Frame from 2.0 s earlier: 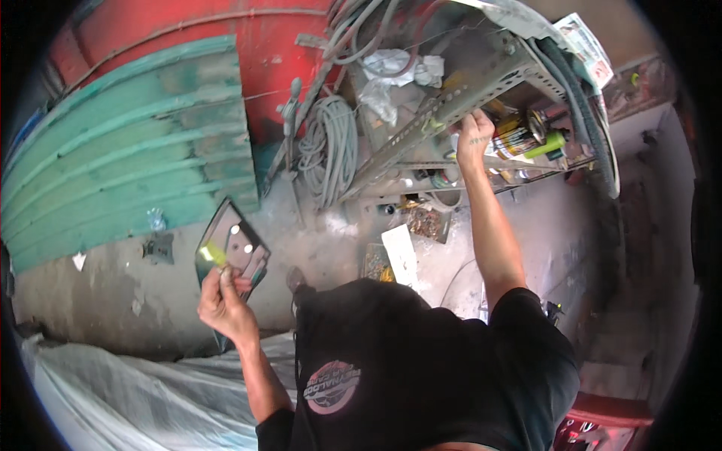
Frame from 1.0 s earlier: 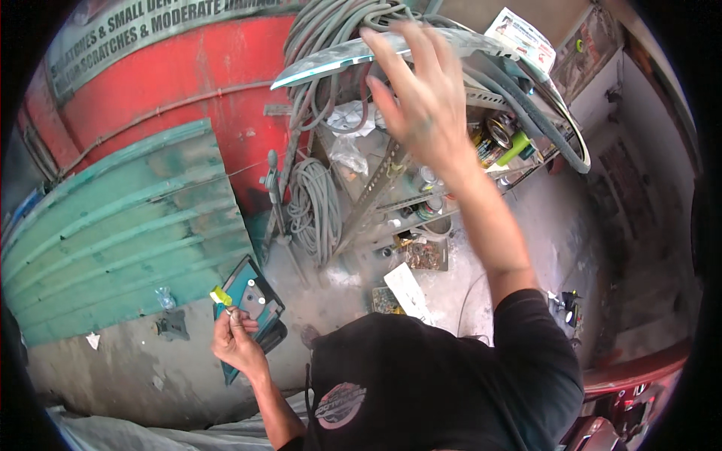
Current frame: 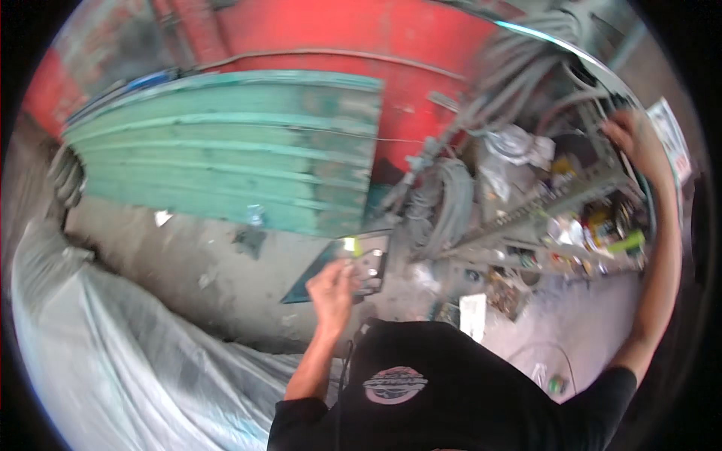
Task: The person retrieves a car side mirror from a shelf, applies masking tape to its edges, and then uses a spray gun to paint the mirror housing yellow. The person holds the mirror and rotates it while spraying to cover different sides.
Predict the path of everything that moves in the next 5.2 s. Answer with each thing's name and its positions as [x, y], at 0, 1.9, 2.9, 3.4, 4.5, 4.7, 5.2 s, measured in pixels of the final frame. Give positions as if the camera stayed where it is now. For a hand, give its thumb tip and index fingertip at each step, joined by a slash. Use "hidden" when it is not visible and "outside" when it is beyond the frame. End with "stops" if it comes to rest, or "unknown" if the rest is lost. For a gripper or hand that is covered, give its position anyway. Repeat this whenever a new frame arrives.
dark green side mirror with masked glass: [355, 265] [540, 319] [562, 360] [550, 412] [544, 397] [547, 385] [562, 373]
left hand: [348, 266]/[351, 263] [520, 327]/[517, 327] [559, 323]/[554, 324] [552, 384]/[557, 383] [559, 383]/[556, 382] [564, 372]/[561, 369] [583, 359]/[578, 357]
right hand: [607, 117]/[615, 118] [532, 336]/[528, 333] [582, 360]/[576, 364] [572, 390]/[566, 395] [513, 407]/[505, 408] [493, 407]/[494, 404] [477, 397]/[483, 396]

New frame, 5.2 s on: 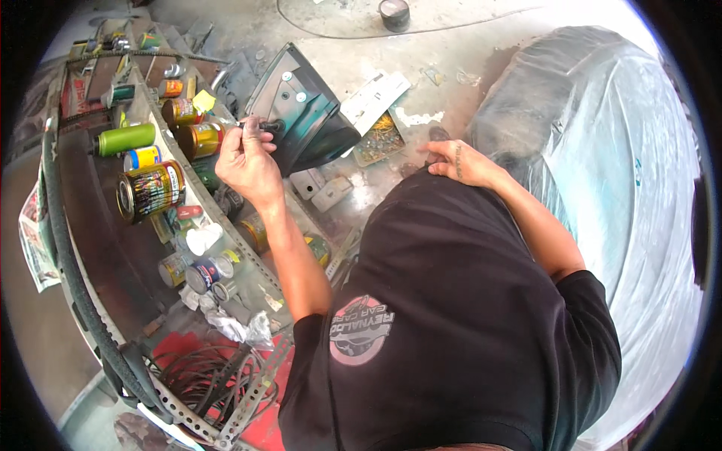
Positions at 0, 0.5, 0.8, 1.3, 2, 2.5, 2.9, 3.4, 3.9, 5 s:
dark green side mirror with masked glass: [302, 115] [297, 116] [293, 92] [272, 25] outside outside outside hidden hidden hidden
left hand: [252, 118]/[261, 121] [235, 111]/[245, 115] [230, 95]/[240, 96] [181, 43]/[191, 45] outside outside outside unknown
right hand: [432, 164]/[424, 149] [407, 167]/[400, 159] [407, 150]/[401, 145] [417, 55]/[418, 58] outside outside outside unknown

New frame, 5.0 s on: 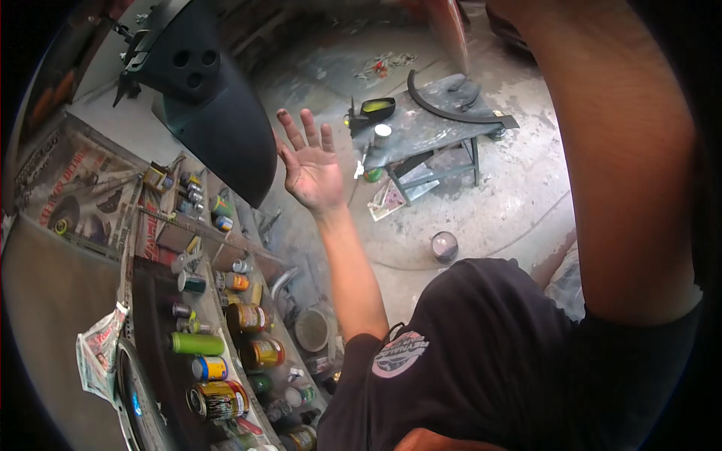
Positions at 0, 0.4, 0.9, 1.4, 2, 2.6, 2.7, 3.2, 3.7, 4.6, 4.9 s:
dark green side mirror with masked glass: [209, 107] [140, 151] [117, 181] [238, 93] [381, 92] [490, 100] [500, 97] [532, 89] [516, 114] [424, 131] [421, 134]
left hand: [282, 154]/[265, 127] [287, 138]/[274, 107] [249, 151]/[240, 126] [257, 162]/[253, 137] [356, 176]/[354, 135] [449, 167]/[453, 142] [462, 162]/[467, 140] [507, 141]/[516, 125] [490, 156]/[502, 140] [399, 161]/[415, 151] [396, 161]/[413, 153]

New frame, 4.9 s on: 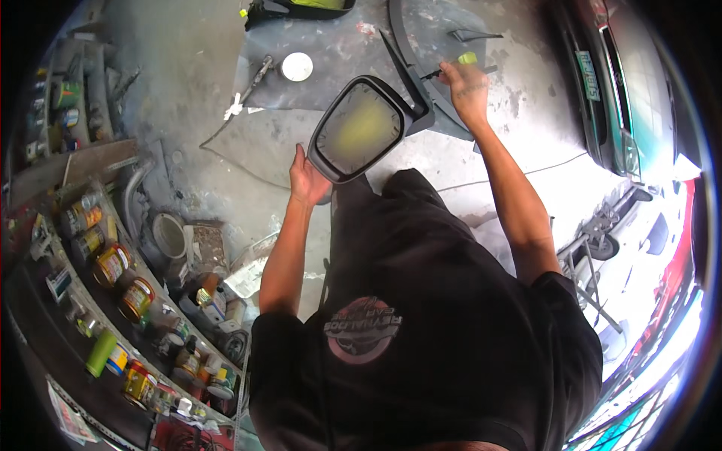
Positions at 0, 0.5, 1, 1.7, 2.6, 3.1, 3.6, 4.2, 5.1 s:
dark green side mirror with masked glass: [361, 126] [354, 111] [362, 107] [359, 101] [360, 104] [367, 114] [361, 106] [357, 102] [353, 101]
left hand: [297, 143]/[331, 134] [300, 124]/[325, 115] [303, 111]/[332, 107] [302, 105]/[331, 103] [301, 106]/[329, 104] [303, 117]/[331, 113] [304, 110]/[328, 107] [298, 109]/[324, 105] [296, 110]/[324, 108]
right hand: [442, 64]/[444, 69] [430, 63]/[431, 67] [430, 62]/[432, 68] [429, 59]/[430, 66] [433, 63]/[435, 69] [447, 69]/[451, 76] [434, 64]/[437, 70] [430, 61]/[432, 68] [425, 58]/[429, 65]

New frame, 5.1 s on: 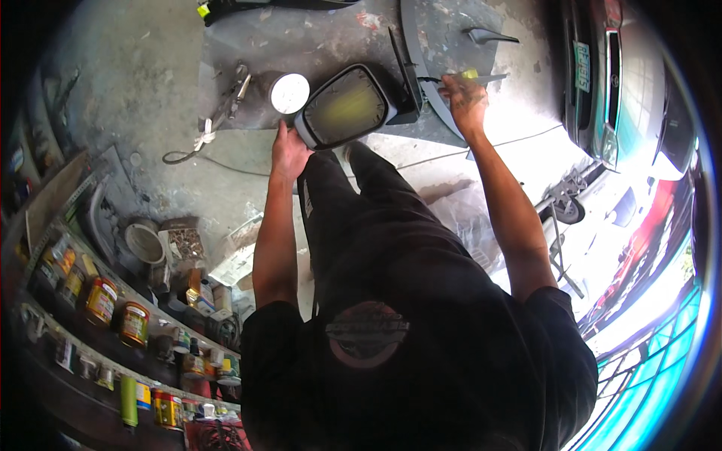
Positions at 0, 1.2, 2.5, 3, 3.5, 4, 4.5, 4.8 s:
dark green side mirror with masked glass: [346, 106] [349, 101] [345, 101] [348, 99] [359, 95] stops
left hand: [280, 121]/[311, 114] [280, 123]/[303, 119] [276, 166]/[286, 164] [274, 179]/[280, 177] [316, 225]/[320, 219] [350, 245]/[344, 242] [352, 251]/[343, 246] [345, 258]/[337, 254]
right hand: [444, 76]/[445, 82] [444, 72]/[440, 75] [443, 65]/[442, 67] [438, 57]/[435, 60] [439, 72]/[435, 59] [419, 151]/[414, 143] [405, 212]/[393, 190] [396, 218]/[386, 194]

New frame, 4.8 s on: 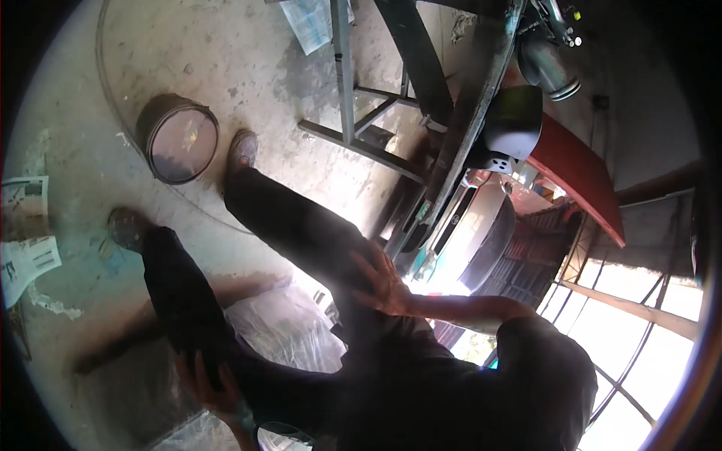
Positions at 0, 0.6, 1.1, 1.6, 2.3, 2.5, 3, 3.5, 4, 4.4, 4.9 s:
black side mirror covered in yellow masking tape: [566, 64] [566, 64] [566, 64] [566, 64] [509, 39] [503, 39] [615, 62] hidden hidden hidden hidden
left hand: [219, 364]/[197, 352] [218, 362]/[206, 352] [126, 416]/[110, 394] unknown
right hand: [356, 295]/[354, 252] [365, 329]/[346, 303] [406, 104]/[388, 75] outside [523, 13]/[512, 21] [512, 9]/[503, 17] [615, 64]/[611, 70] unknown

